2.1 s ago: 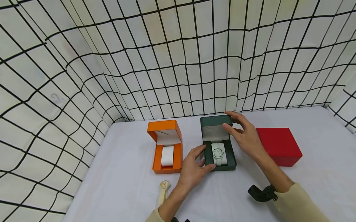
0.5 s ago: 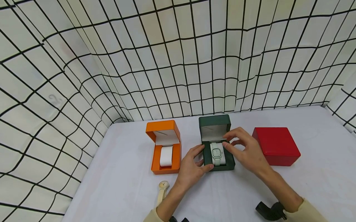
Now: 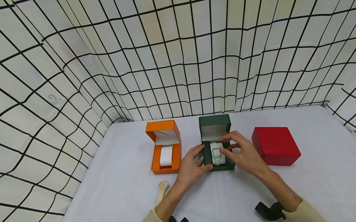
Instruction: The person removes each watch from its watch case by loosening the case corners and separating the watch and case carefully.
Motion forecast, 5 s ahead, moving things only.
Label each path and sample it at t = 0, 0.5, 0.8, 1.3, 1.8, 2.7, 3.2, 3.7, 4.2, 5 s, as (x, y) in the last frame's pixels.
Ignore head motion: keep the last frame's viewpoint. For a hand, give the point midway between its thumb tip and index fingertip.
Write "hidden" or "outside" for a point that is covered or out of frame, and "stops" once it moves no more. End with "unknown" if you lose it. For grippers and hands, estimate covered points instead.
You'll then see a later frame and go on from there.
right hand: (212, 145) (210, 149) (209, 150) (208, 152) (209, 154) (209, 153) (211, 152) (212, 151) (212, 149) (212, 148)

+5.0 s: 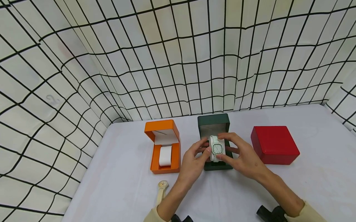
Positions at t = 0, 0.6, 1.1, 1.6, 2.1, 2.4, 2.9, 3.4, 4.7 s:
white watch cushion: (218, 148) (217, 150) (217, 150) (217, 151) (216, 151) (216, 150) (216, 152) (215, 152) (213, 154)
right hand: (211, 147) (209, 150) (209, 149) (208, 151) (206, 152) stops

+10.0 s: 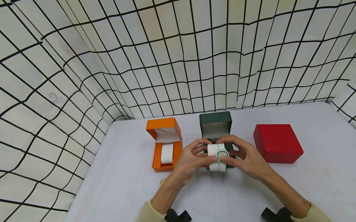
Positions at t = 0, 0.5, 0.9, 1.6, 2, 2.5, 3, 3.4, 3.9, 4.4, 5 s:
pale green wristwatch: (222, 156) (222, 156) (222, 154) (222, 151) (222, 151) (223, 150) (226, 149) (226, 151) (225, 156) (224, 162) (223, 167)
white watch cushion: (214, 155) (213, 156) (213, 154) (212, 152) (212, 149) (213, 148) (213, 148) (211, 147) (209, 148) stops
left hand: (207, 150) (206, 150) (206, 148) (204, 146) (204, 144) (204, 144) (202, 142) (199, 140) stops
right hand: (212, 150) (212, 149) (212, 148) (213, 146) (214, 146) (217, 147) (220, 147) (219, 147) (218, 153) (217, 158) (215, 164)

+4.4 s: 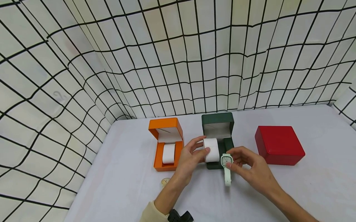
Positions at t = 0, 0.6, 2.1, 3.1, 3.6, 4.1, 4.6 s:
pale green wristwatch: (226, 162) (225, 168) (223, 180) stops
right hand: (219, 158) (217, 164) (214, 176) (214, 179) (214, 180) (217, 174) (219, 160)

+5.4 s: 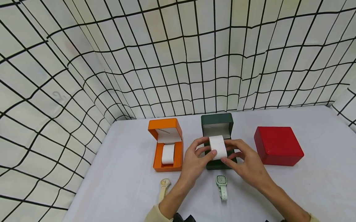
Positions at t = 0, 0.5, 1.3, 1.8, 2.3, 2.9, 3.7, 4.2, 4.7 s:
left hand: (205, 144) (207, 147) (207, 149) (208, 150) (208, 151) (208, 152) (208, 153) (209, 151) (216, 146)
right hand: (215, 150) (215, 149) (215, 151) (216, 151) (216, 152) (216, 152) (216, 153) (218, 151) (231, 148)

